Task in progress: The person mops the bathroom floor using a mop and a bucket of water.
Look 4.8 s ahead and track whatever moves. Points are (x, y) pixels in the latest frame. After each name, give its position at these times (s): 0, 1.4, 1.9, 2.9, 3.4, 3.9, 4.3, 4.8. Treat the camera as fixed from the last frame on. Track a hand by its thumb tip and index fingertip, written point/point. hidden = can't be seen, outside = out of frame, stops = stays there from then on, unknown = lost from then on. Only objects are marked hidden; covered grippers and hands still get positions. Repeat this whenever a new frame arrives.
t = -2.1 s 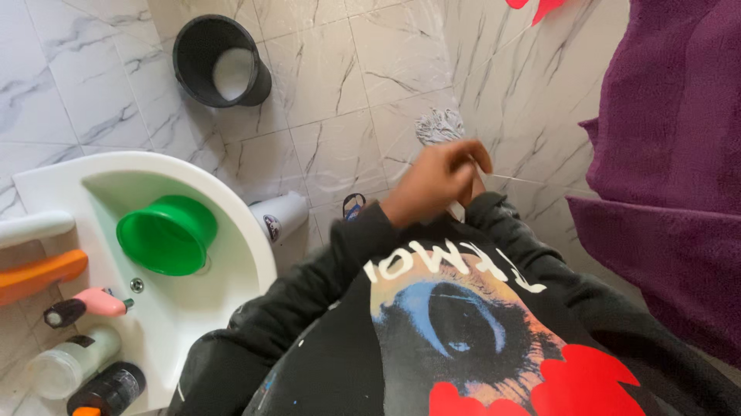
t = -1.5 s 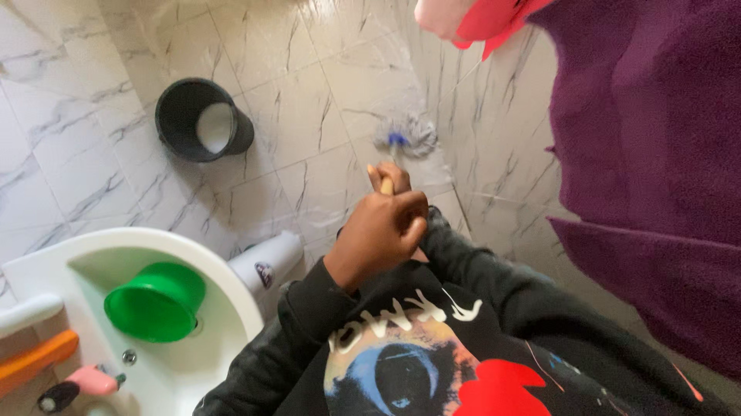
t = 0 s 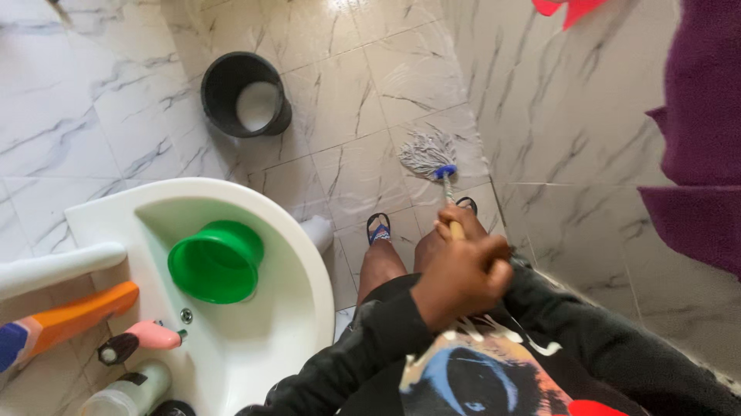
string mop with wooden handle: (447, 188) (435, 198) (437, 202) (431, 196) (428, 198) (427, 198) (425, 189) (435, 190)
left hand: (496, 262)/(501, 257) (513, 271)/(509, 272) (514, 270)/(516, 267) (526, 263)/(526, 262) (520, 263)/(519, 262) (528, 281)/(524, 275) (540, 262)/(539, 255) (522, 232)/(527, 233)
right hand: (439, 224)/(438, 217) (433, 229)/(444, 222) (431, 235)/(439, 228) (439, 229)/(444, 220) (434, 229)/(439, 219) (434, 237)/(443, 241) (438, 220)/(444, 213) (448, 209)/(446, 199)

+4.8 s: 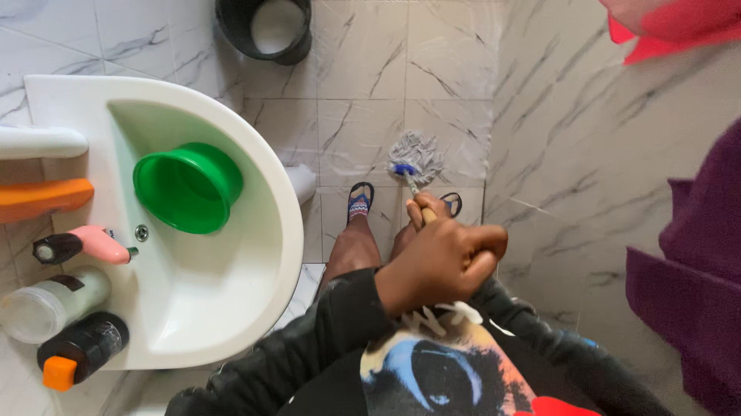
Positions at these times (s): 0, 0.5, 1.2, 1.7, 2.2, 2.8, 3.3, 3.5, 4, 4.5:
string mop with wooden handle: (413, 187) (413, 205) (410, 214) (434, 222) (457, 231) (414, 212) (377, 224) (373, 229) (378, 236) (369, 225)
left hand: (485, 258)/(491, 260) (519, 244)/(519, 244) (529, 273)/(525, 272) (560, 265)/(554, 263) (571, 273)/(559, 266) (515, 266)/(505, 265) (429, 315)/(415, 285) (428, 301)/(419, 284) (414, 303)/(420, 292) (404, 307)/(409, 297)
right hand: (423, 208)/(424, 197) (435, 212)/(430, 196) (438, 220)/(444, 206) (449, 216)/(460, 216) (454, 226)/(455, 212) (425, 219)/(432, 199) (405, 277)/(409, 243) (401, 363)/(439, 274) (395, 334)/(420, 321) (400, 339)/(412, 313)

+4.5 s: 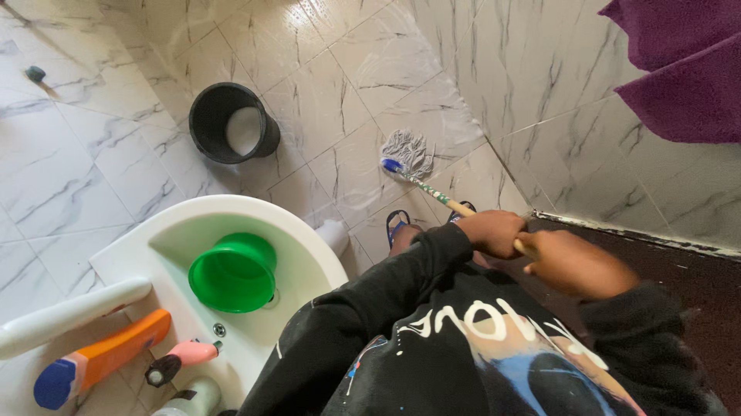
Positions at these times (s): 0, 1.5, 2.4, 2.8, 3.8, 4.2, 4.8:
string mop with wooden handle: (443, 199) (420, 197) (426, 207) (405, 219) (345, 217) (386, 216) (484, 171)
left hand: (516, 253)/(514, 243) (483, 234)/(477, 227) (477, 252)/(478, 246) (464, 246)/(461, 240) (399, 225)/(397, 223) (441, 221)/(440, 221) (548, 187)/(543, 183)
right hand: (530, 272)/(527, 247) (502, 240)/(497, 235) (517, 266)/(509, 250) (499, 253)/(498, 247) (419, 231)/(412, 223) (469, 223)/(456, 216) (593, 190)/(577, 185)

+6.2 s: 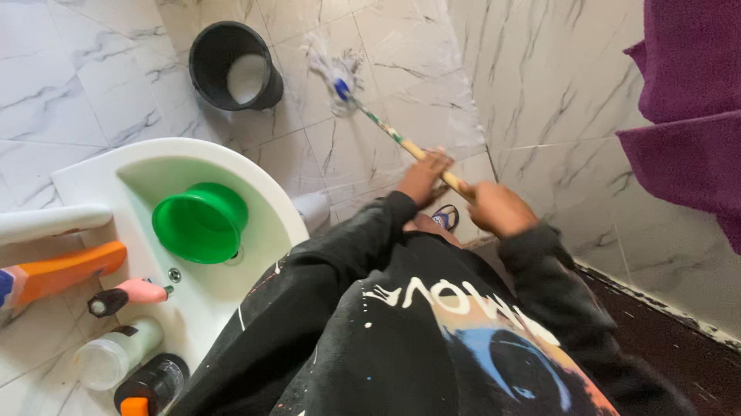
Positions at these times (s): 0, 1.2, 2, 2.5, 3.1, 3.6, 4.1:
string mop with wooden handle: (396, 136) (438, 193) (390, 115) (423, 125) (444, 174) (422, 167) (397, 95)
left hand: (446, 188)/(451, 161) (487, 236)/(480, 231) (424, 170)/(420, 143) (483, 191)/(487, 150) (499, 226)/(494, 216) (464, 218)/(465, 214) (422, 162)/(433, 137)
right hand: (475, 204)/(461, 184) (519, 271)/(510, 236) (448, 167)/(437, 154) (525, 178)/(494, 163) (539, 246)/(511, 221) (495, 250)/(489, 233) (452, 152)/(448, 144)

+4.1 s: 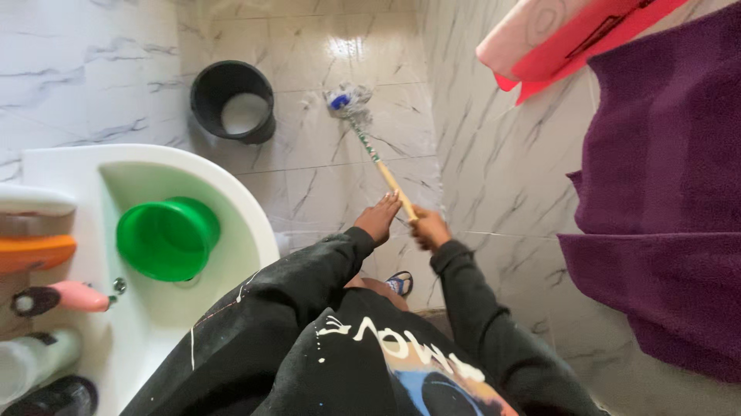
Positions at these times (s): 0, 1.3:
string mop with wooden handle: (374, 156) (380, 247)
left hand: (383, 222)/(398, 202) (405, 307)/(403, 306)
right hand: (411, 220)/(409, 211) (422, 358)/(425, 325)

